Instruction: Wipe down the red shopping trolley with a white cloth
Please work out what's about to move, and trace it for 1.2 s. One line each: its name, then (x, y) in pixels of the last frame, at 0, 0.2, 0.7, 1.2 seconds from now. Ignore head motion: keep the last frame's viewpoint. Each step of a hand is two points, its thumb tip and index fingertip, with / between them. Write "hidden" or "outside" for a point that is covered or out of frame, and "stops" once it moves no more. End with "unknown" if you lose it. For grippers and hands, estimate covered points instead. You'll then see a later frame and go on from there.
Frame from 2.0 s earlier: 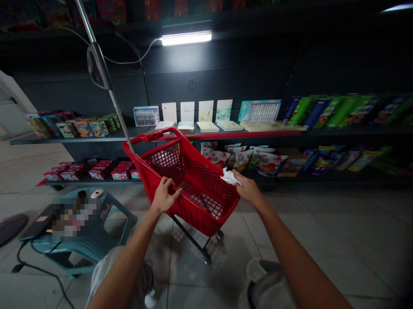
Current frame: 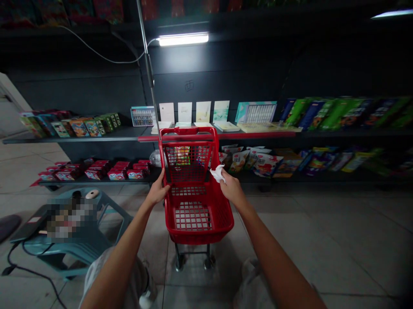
white cloth: (218, 173) (218, 172) (224, 163) (212, 134)
right hand: (221, 179)/(215, 169) (221, 179)/(220, 165) (224, 169)/(223, 164) (212, 145)/(215, 132)

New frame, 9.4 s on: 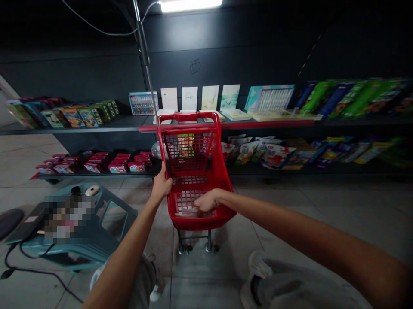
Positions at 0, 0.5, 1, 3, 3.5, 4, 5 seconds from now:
red shopping trolley: (192, 174) (193, 173) (195, 175) (210, 173) (223, 173) (224, 169) (224, 166)
white cloth: (189, 210) (209, 209) hidden (213, 189) (215, 191) (264, 159) (231, 169)
left hand: (169, 179)/(163, 161) (167, 180)/(164, 162) (167, 179)/(165, 161) (207, 219)/(201, 217) (207, 215)/(199, 215) (196, 199)/(190, 200) (177, 183)/(176, 179)
right hand: (200, 219)/(201, 219) (219, 214)/(219, 214) unknown

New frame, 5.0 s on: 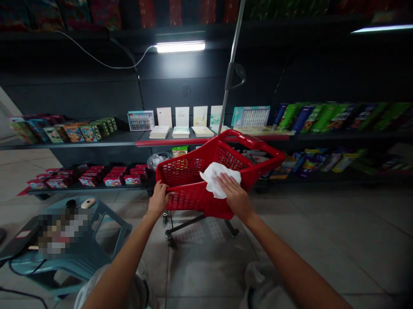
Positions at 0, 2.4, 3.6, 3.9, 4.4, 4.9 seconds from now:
white cloth: (218, 179) hidden (230, 170) (233, 166) (240, 164) (227, 168)
left hand: (171, 192)/(171, 189) (180, 197)/(176, 181) (173, 192)/(173, 180) (169, 192)/(170, 179) (159, 185)/(162, 178) (175, 191)/(175, 175)

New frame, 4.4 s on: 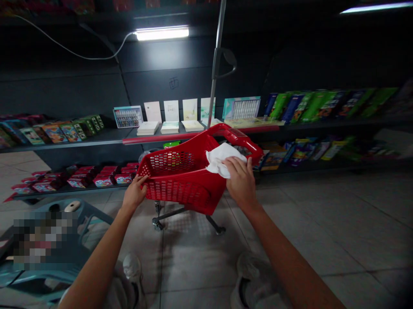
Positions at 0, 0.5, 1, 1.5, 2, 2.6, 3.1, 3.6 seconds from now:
red shopping trolley: (196, 170) (190, 173) (183, 175) (180, 174) (178, 174) (171, 178) stops
white cloth: (223, 160) (210, 164) (200, 167) (198, 167) (197, 164) (197, 126) (197, 148) (208, 174)
left hand: (144, 185)/(148, 177) (160, 190)/(159, 174) (175, 196)/(177, 176) (184, 195)/(181, 172) (188, 201)/(188, 174) (184, 207)/(182, 178) (184, 207)/(180, 179) (176, 201)/(175, 179)
right hand: (231, 173)/(221, 163) (218, 179)/(208, 169) (206, 181)/(199, 170) (205, 180)/(198, 170) (202, 168)/(203, 166) (200, 134)/(198, 126) (203, 160)/(202, 159) (236, 177)/(206, 175)

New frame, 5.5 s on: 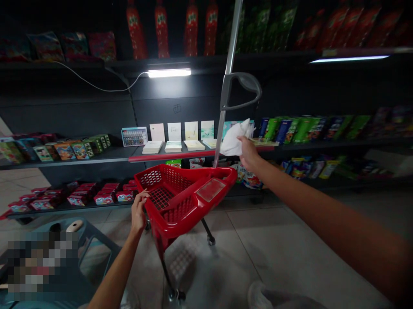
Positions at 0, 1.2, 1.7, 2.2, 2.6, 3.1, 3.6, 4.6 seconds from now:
red shopping trolley: (182, 197) (170, 204) (165, 209) (150, 210) (140, 209) (156, 200) (160, 202) (173, 200)
white cloth: (236, 138) hidden (196, 183) (173, 195) (156, 207) (147, 208) (178, 199) (185, 201)
left hand: (145, 199)/(149, 198) (171, 211)/(173, 205) (131, 205)/(139, 201) (97, 200)/(109, 196) (97, 216)/(109, 207) (135, 205)/(133, 210) (127, 207)/(125, 204) (143, 206)/(136, 194)

